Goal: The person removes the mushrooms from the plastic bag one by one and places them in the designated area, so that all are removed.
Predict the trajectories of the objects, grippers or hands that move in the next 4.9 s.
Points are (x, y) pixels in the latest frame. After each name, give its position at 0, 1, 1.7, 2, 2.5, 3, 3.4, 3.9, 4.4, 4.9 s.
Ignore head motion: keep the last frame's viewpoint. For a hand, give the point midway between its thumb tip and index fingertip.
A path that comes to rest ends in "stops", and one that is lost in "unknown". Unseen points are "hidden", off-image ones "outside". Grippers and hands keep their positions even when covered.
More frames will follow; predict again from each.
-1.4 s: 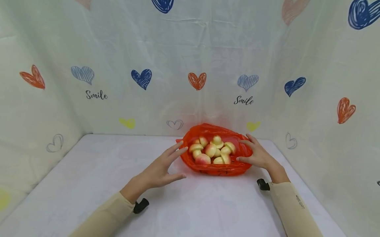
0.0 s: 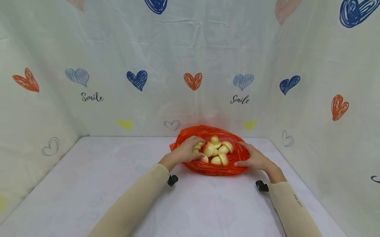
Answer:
cream toy mushroom with pink cap: (197, 148) (196, 148) (196, 148) (197, 145) (198, 145) (184, 149) (168, 152) (160, 151) (157, 152) (158, 149)
left hand: (204, 150) (199, 148) (198, 147) (199, 145) (201, 143) (187, 148) (170, 150) (162, 149) (159, 149) (160, 146)

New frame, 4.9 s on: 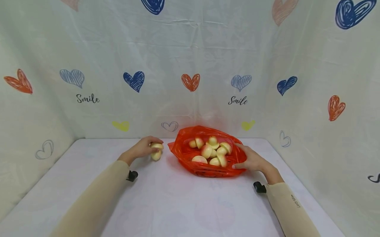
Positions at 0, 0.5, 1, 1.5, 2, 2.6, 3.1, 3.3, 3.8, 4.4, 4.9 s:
left hand: (158, 148) (159, 148) (160, 148) (157, 149) (157, 149) (184, 149) (206, 153) (210, 152) (212, 151) (210, 151) (204, 149)

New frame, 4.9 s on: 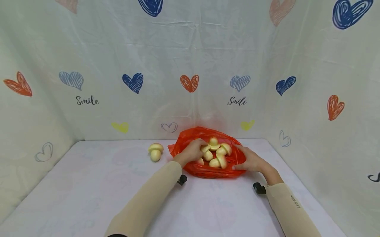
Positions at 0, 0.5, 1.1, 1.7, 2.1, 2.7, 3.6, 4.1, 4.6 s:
cream toy mushroom with pink cap: (207, 153) (207, 153) (210, 153) (210, 153) (209, 150) (202, 156) (146, 153) (137, 152) (139, 152)
left hand: (204, 150) (209, 152) (212, 155) (211, 155) (212, 150) (206, 156) (147, 152) (138, 152) (138, 151)

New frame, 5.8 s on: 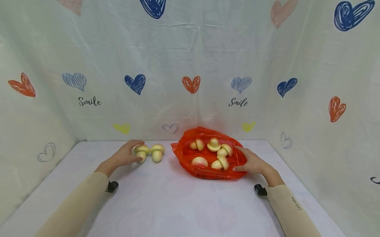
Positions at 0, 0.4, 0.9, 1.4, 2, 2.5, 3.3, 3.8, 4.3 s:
left hand: (140, 152) (146, 155) (168, 159) (190, 163) (211, 163) (221, 160) stops

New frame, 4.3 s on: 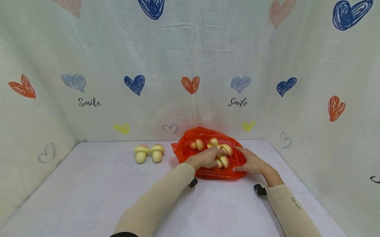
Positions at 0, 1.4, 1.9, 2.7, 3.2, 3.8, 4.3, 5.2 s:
cream toy mushroom with pink cap: (221, 161) (216, 159) (199, 163) (167, 159) (145, 153) (129, 150) (123, 152) (124, 154)
left hand: (222, 162) (215, 159) (197, 162) (165, 160) (141, 155) (125, 149) (119, 151) (121, 152)

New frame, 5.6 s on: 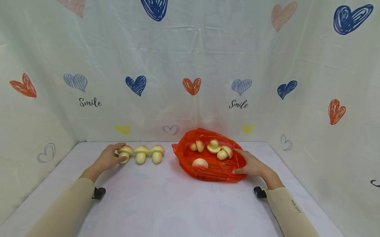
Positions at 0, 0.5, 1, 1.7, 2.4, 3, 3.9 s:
left hand: (122, 152) (122, 151) (121, 152) (152, 153) (191, 162) (205, 161) (205, 165)

